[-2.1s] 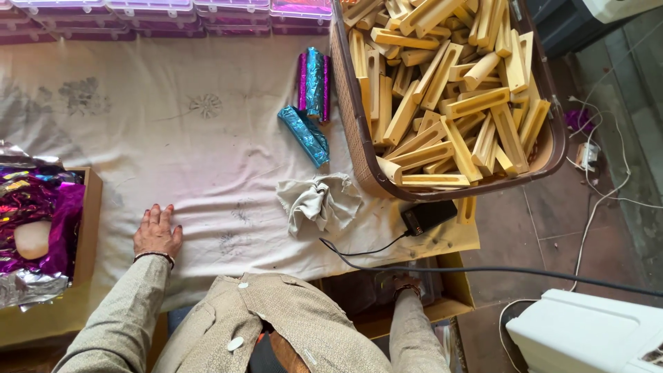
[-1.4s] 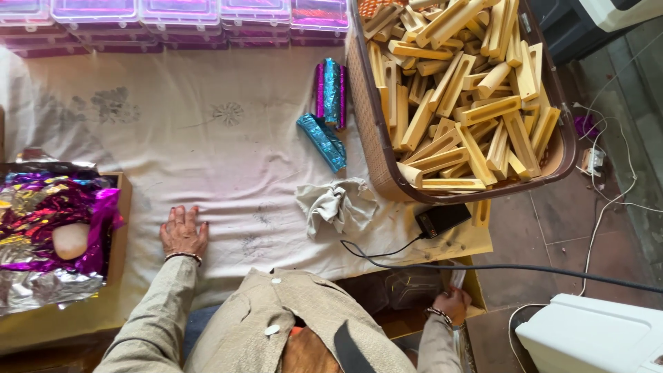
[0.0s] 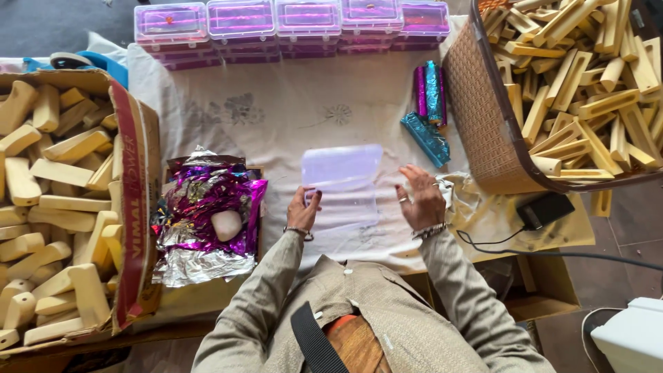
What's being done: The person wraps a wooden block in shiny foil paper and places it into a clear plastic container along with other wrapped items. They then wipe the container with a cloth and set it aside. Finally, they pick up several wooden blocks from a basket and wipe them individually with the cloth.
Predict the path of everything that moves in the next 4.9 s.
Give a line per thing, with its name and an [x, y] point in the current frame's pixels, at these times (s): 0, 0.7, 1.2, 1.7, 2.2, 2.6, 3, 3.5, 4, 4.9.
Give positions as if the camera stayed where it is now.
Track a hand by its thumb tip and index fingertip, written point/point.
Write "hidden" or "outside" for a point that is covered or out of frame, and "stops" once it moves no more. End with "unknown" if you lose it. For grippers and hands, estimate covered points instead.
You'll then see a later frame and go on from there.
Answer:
clear plastic hinged container: [342, 192] [341, 172] stops
blue foil-wrapped block: [425, 138] [425, 138] [425, 138] [423, 136] [420, 142] [425, 139] [414, 145] [368, 178] [361, 187] [343, 185]
off-white wiping cloth: [457, 197] [450, 197] [442, 198] stops
left hand: [322, 193]/[316, 188] [325, 207]/[312, 184] [329, 207]/[316, 185] [323, 211]/[318, 190] [320, 208]/[313, 187] [320, 206]/[312, 186] [324, 202]/[315, 182] [348, 192]/[334, 153] [343, 199]/[341, 178] [322, 190]/[317, 180]
right hand: [397, 188]/[403, 168] [415, 211]/[424, 191] [422, 170]/[430, 160] [430, 161]/[433, 143] [436, 154]/[435, 143] [432, 159]/[443, 142] [424, 160]/[426, 149] [399, 176]/[385, 180] [389, 175]/[376, 183] [371, 192]/[365, 176]

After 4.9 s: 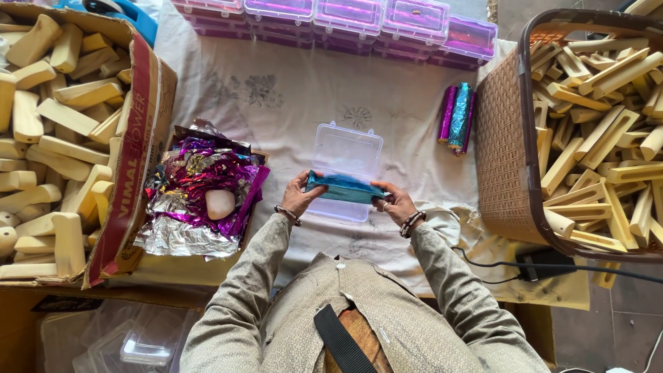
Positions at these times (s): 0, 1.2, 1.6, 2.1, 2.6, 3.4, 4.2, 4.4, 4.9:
blue foil-wrapped block: [347, 188] [338, 209] stops
blue foil-wrapped block: [459, 115] [459, 115] [459, 115] [460, 110] [462, 108] [358, 191] [341, 191] [339, 191] [337, 198]
left hand: [325, 188]/[322, 177] [317, 199]/[316, 196] [313, 203]/[314, 194] [299, 199]/[294, 185] [299, 201]/[296, 191] [337, 189]/[328, 151] [322, 185]/[320, 175] [318, 191]/[317, 178] [314, 193]/[312, 183]
right hand: [374, 202]/[371, 184] [356, 214]/[359, 206] [365, 208]/[367, 201] [443, 140]/[458, 133] [453, 134]/[469, 128] [398, 201]/[387, 194] [364, 204]/[362, 188] [364, 197]/[363, 186] [358, 199]/[360, 194]

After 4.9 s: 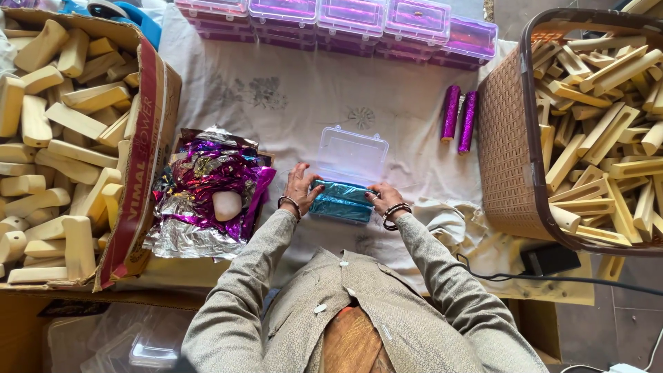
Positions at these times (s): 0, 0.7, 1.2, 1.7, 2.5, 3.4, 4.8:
magenta foil-wrapped block: [450, 113] [450, 113] [455, 110] [451, 119] [373, 196] [360, 186] [353, 184]
left hand: [323, 188]/[320, 178] [315, 182]/[310, 165] [304, 182]/[301, 170] [307, 185]/[303, 172] [349, 190]/[354, 167] [338, 184]/[341, 175] [335, 182]/[331, 174]
right hand: [366, 194]/[367, 189] [379, 188]/[381, 180] [447, 132]/[457, 126] [449, 135]/[460, 129] [408, 209]/[390, 200] [390, 190]/[386, 179] [374, 179]/[375, 179]

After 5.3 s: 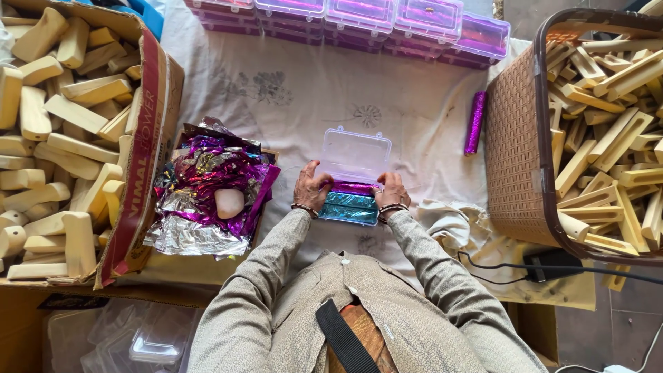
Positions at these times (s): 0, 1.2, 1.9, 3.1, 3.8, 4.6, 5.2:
clear plastic hinged container: [351, 182] [348, 201] [360, 181] [339, 178] [371, 175] [374, 176] [365, 185]
blue foil-wrapped block: [347, 216] [346, 214] [362, 193] hidden hidden hidden [362, 198]
blue foil-wrapped block: [349, 202] [347, 201] [358, 180] hidden hidden hidden [364, 185]
magenta foil-wrapped block: [351, 189] [349, 188] [355, 168] hidden hidden hidden [361, 173]
off-white wiping cloth: [443, 225] [443, 225] [449, 219] [368, 180] [344, 200] [346, 191] [394, 201]
left hand: [330, 187]/[330, 176] [327, 204]/[314, 182] [341, 185]/[328, 172] [333, 186]/[331, 178] [326, 181]/[333, 181] [319, 176]/[335, 182] [344, 189]/[337, 178]
right hand: [372, 188]/[379, 179] [365, 213]/[379, 190] [429, 202]/[449, 187] [346, 181]/[354, 159] [334, 200]/[341, 171] [335, 199]/[328, 171] [404, 201]/[407, 182]

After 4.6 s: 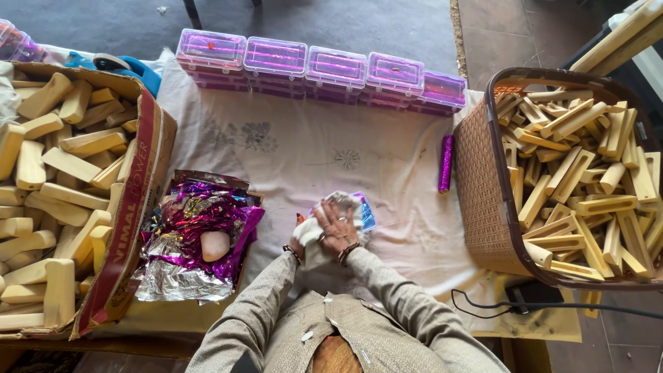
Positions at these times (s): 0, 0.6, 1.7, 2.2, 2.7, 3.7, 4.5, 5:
clear plastic hinged container: [355, 211] [346, 220] [335, 218] [344, 223] [352, 229] [329, 204] [342, 217] [335, 225]
blue foil-wrapped block: hidden [346, 234] hidden [345, 236] [352, 243] [341, 198] [345, 206] [329, 213]
blue foil-wrapped block: hidden [347, 220] hidden [343, 223] [352, 229] [330, 205] [349, 216] [333, 224]
magenta foil-wrapped block: hidden [342, 209] [328, 210] [343, 210] [352, 215] [316, 211] [329, 228] [337, 238]
off-white wiping cloth: [327, 227] [375, 235] [343, 217] [372, 230] [392, 218] [363, 237] [315, 231] [358, 199]
left hand: [302, 213]/[319, 219] [326, 225]/[320, 214] [321, 222]/[318, 212] [331, 219]/[315, 205] [322, 217]/[324, 209] [327, 212]/[321, 211] [312, 219]/[319, 210] [317, 217]/[318, 214]
right hand: [318, 235]/[310, 208] [385, 235]/[388, 216] [344, 228]/[331, 206] [376, 227]/[378, 211] [384, 214]/[371, 208] [368, 228]/[357, 223] [310, 243]/[304, 220] [355, 207]/[360, 188]

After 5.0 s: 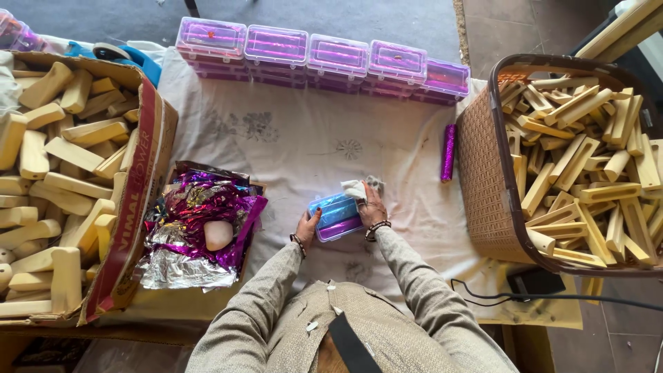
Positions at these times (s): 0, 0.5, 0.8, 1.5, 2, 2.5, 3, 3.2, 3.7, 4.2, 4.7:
clear plastic hinged container: [338, 217] [357, 222] [343, 198] [334, 192] [347, 206] [350, 206] [345, 210] [335, 199] [353, 195] [448, 99] [462, 55]
blue foil-wrapped block: [331, 204] [359, 210] [340, 185] [322, 198] [346, 219] [346, 221] [346, 222] [338, 211] [352, 207] [443, 113] [461, 68]
blue foil-wrapped block: [336, 216] [357, 223] [343, 197] [334, 192] [347, 206] [346, 208] [345, 210] [336, 200] [353, 195] [448, 99] [461, 56]
magenta foil-wrapped block: [340, 229] [355, 238] [347, 212] [348, 186] [347, 191] [360, 198] [343, 197] [333, 187] [353, 182] [451, 85] [460, 44]
off-white wiping cloth: [362, 190] [392, 189] [380, 210] [372, 216] [385, 188] [340, 207] [377, 192] [386, 202] [403, 204] stops
left hand: [320, 209]/[320, 205] [329, 204]/[334, 197] [311, 193]/[313, 187] [342, 208]/[333, 200] [328, 211]/[329, 208] [321, 214]/[325, 211] [323, 210]/[326, 211] [309, 206]/[324, 209] [318, 196]/[327, 198] [331, 207]/[329, 184] [331, 203]/[331, 180]
right hand: [358, 198]/[363, 179] [397, 197]/[384, 196] [392, 202]/[380, 197] [375, 212]/[363, 210] [375, 196]/[376, 191] [323, 224]/[321, 199] [374, 201]/[382, 186] [380, 211]/[389, 189] [374, 204]/[372, 202] [458, 112]/[481, 117] [478, 56]/[503, 59]

